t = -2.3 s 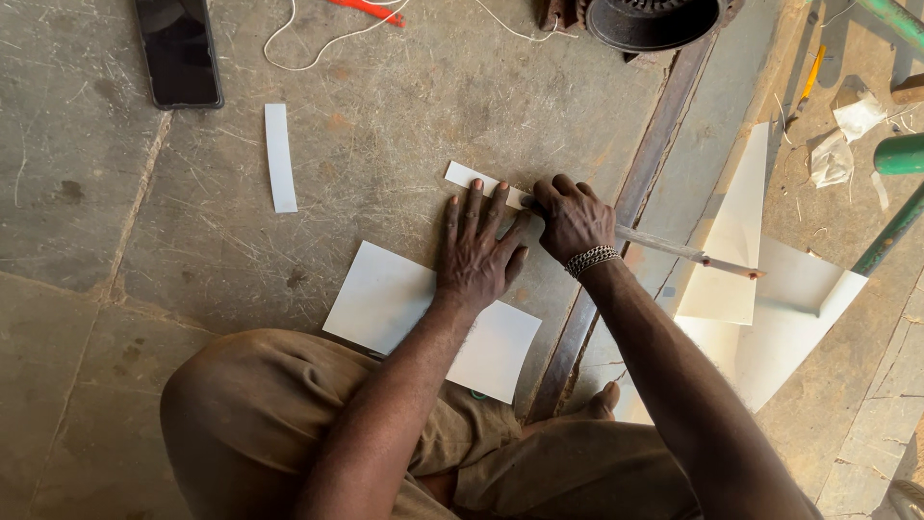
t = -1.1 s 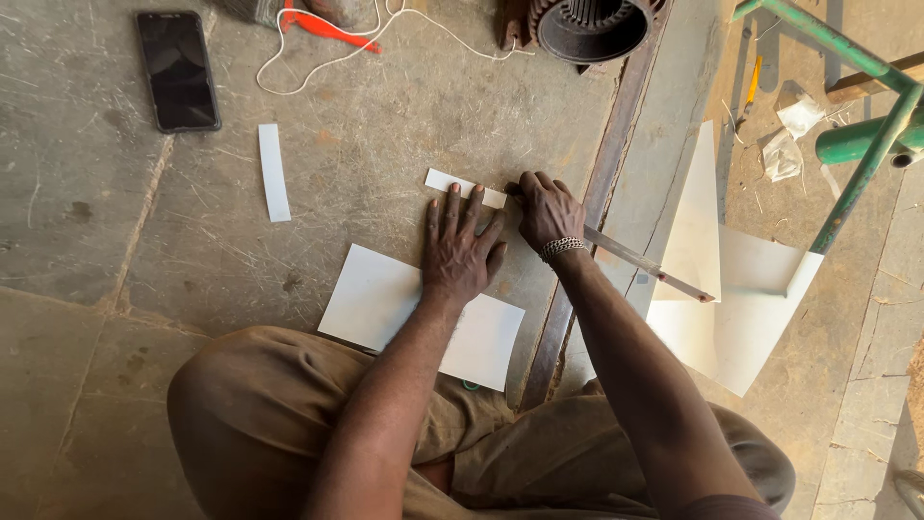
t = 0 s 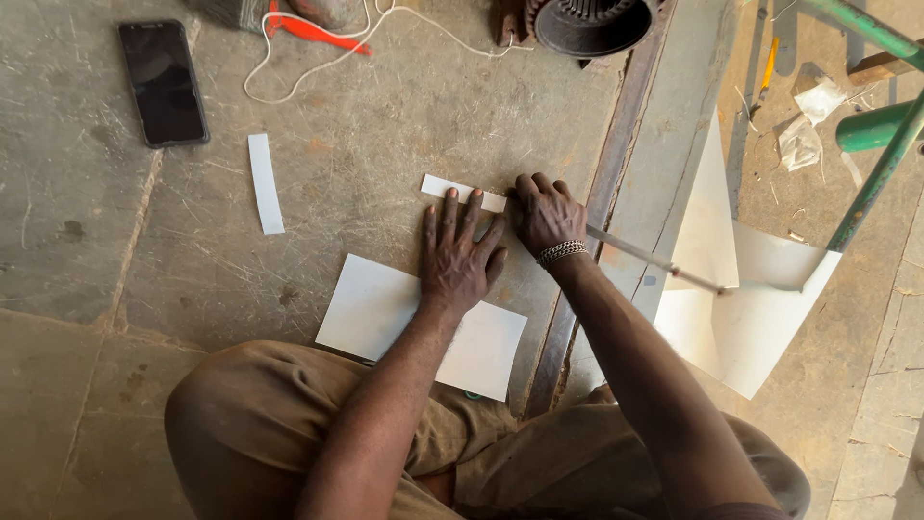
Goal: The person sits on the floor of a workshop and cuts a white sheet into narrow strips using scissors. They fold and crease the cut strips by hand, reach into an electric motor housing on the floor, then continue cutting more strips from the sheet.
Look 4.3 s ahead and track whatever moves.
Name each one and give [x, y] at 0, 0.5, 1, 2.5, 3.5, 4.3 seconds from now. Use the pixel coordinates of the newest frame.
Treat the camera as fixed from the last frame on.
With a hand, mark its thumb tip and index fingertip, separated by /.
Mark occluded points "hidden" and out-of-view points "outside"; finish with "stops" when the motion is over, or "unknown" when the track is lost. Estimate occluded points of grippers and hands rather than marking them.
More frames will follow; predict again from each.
short white paper strip: [463, 194] [460, 176] [439, 174] [469, 195] [470, 185] [471, 186]
long flat steel blade: [616, 243] [709, 297] [743, 303] [626, 232] stops
left hand: [502, 249]/[498, 214] [473, 192]/[450, 175] [437, 183]/[444, 155] [526, 277]/[505, 214] [527, 272]/[508, 203] [526, 274]/[506, 203]
right hand: [512, 198]/[524, 195] [577, 201]/[591, 200] [573, 196]/[589, 198] [514, 213]/[520, 205] [524, 185]/[530, 181] [523, 191]/[527, 185]

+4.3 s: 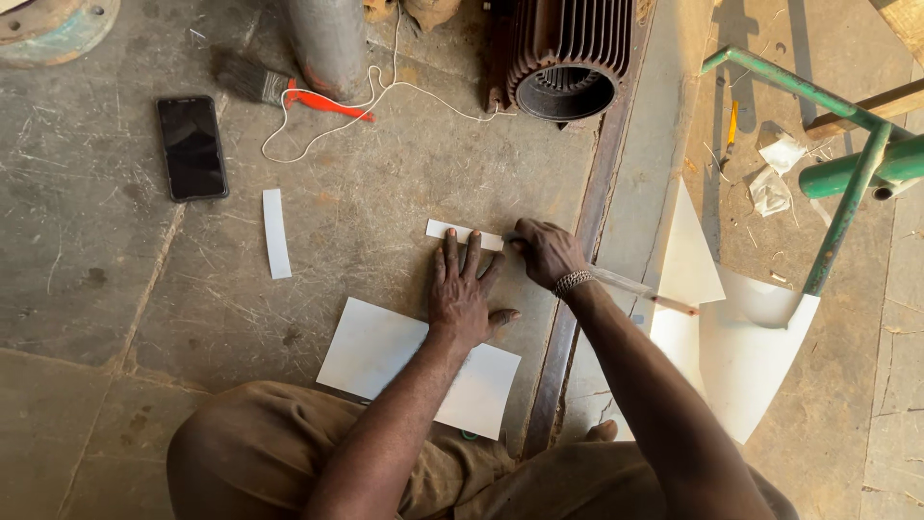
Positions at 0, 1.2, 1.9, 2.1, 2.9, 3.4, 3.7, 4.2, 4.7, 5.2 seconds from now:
short white paper strip: [465, 235] [466, 236] [444, 227] [456, 228] [430, 240] [477, 249] [501, 254] [542, 262] [585, 271] [556, 281]
long flat steel blade: [602, 276] [619, 260] [636, 288] [626, 258] [620, 248] stops
left hand: [519, 317]/[499, 251] [516, 315]/[500, 254] [472, 249]/[472, 224] [469, 230]/[469, 213] [448, 210]/[438, 195] [482, 221]/[486, 220] [465, 224]/[449, 228] [527, 246]/[539, 238] [576, 268]/[586, 255] [537, 258]/[546, 255]
right hand: [513, 239]/[517, 234] [517, 224]/[521, 218] [625, 166]/[664, 140] [568, 184]/[594, 157] [484, 213]/[491, 171] [481, 211]/[475, 186] [487, 181]/[486, 176] [533, 247]/[535, 225] [578, 279]/[572, 257] [550, 272]/[547, 247]

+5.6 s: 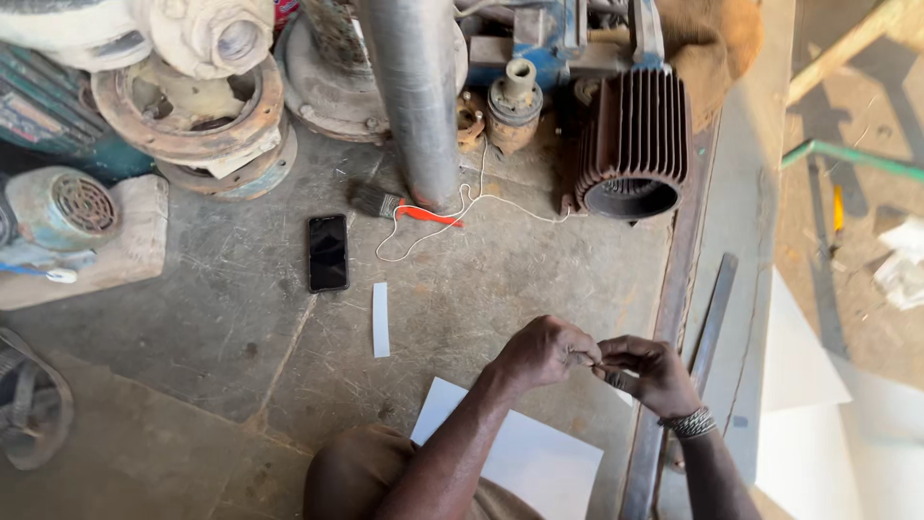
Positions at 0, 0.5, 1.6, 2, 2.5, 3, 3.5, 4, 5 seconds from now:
left hand: [591, 360]/[597, 356] [582, 362]/[590, 358] [614, 297]/[602, 233] [622, 290]/[604, 234] [617, 281]/[607, 240] [623, 276]/[604, 234] [622, 275]/[606, 244] [629, 288]/[616, 248] [632, 296]/[616, 254]
right hand: [602, 374]/[598, 352] [591, 375]/[594, 360] [620, 209]/[630, 212] [625, 210]/[636, 214] [628, 209]/[638, 214] [628, 209]/[635, 216] [630, 212]/[638, 218] [629, 213]/[634, 224] [626, 218]/[631, 226]

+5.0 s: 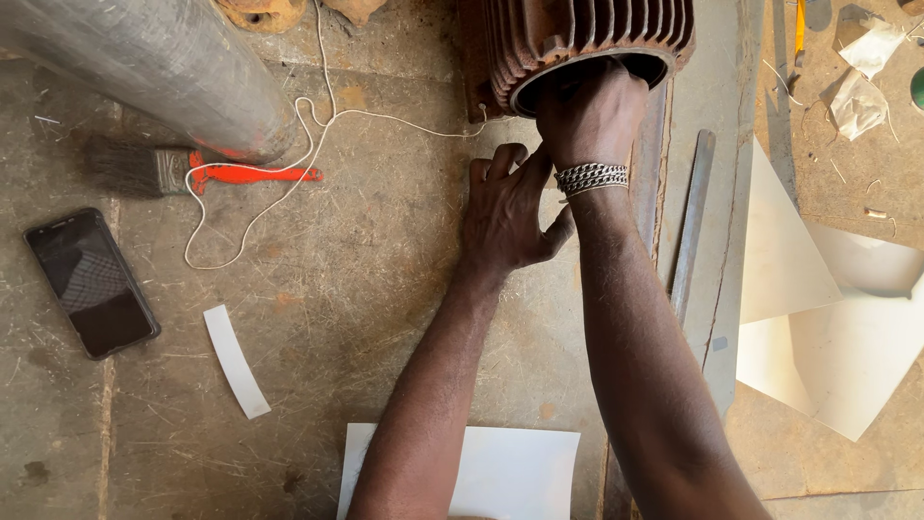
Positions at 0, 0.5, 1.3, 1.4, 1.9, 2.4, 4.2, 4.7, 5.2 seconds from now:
short white paper strip: hidden [555, 104] [536, 80] [531, 79] [524, 82] [526, 82] hidden hidden hidden
left hand: [579, 207]/[551, 148] [571, 191]/[552, 156] [518, 169]/[481, 102] [520, 168]/[475, 105] [516, 170]/[465, 102] [542, 180]/[469, 104] [544, 206]/[464, 133] [499, 198]/[429, 138] [510, 172]/[440, 127]
right hand: [558, 87]/[566, 98] [533, 95]/[559, 93] [521, 95]/[534, 105] [521, 91]/[533, 103] [515, 92]/[528, 102] [521, 99]/[532, 109] unknown

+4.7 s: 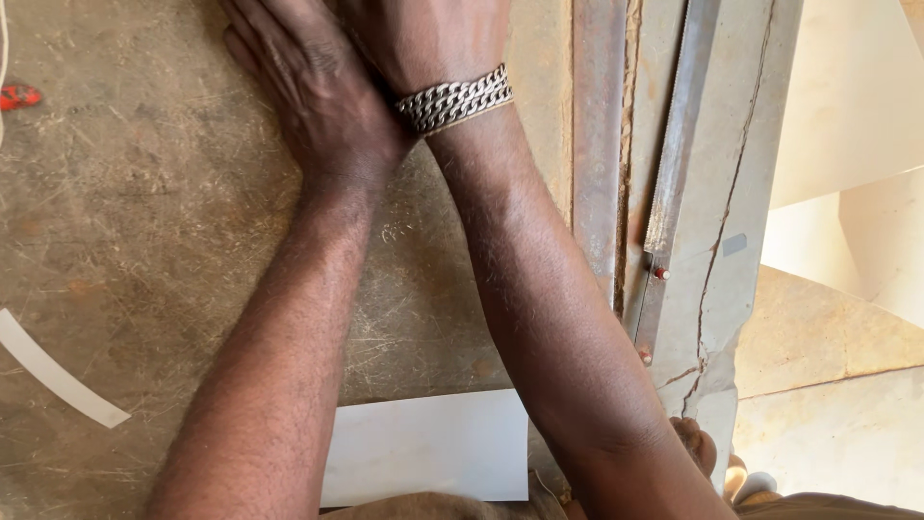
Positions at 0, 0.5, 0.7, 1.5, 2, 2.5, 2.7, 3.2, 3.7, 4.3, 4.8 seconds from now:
left hand: [410, 59]/outside [405, 11]/outside outside outside outside outside outside outside outside outside [383, 11]/outside

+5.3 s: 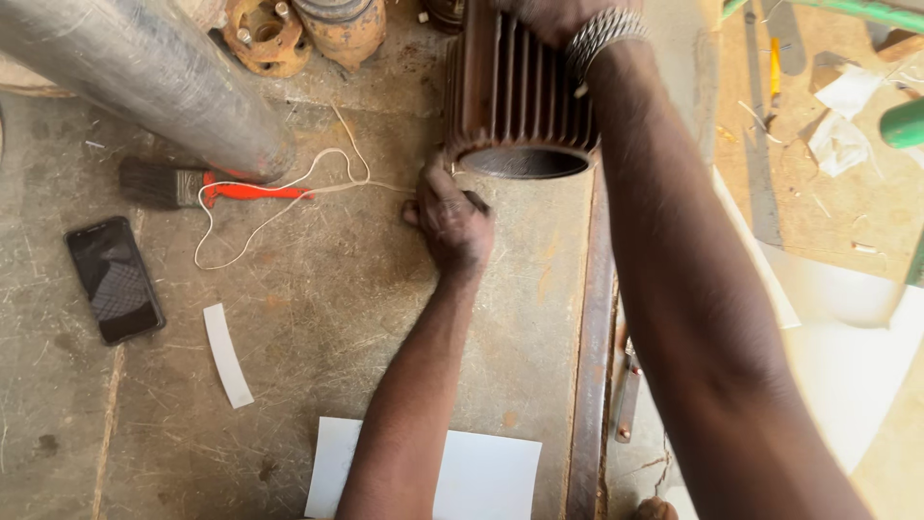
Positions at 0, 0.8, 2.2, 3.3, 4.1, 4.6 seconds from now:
rust-brown finned motor housing: [523, 90] [530, 152] [541, 172] [527, 55] [525, 61] [531, 92]
left hand: [473, 188]/[439, 140] [446, 249]/[396, 194] [540, 289]/[447, 183] [559, 67]/[457, 48] [538, 37]/[439, 33] [534, 20]/[495, 23]

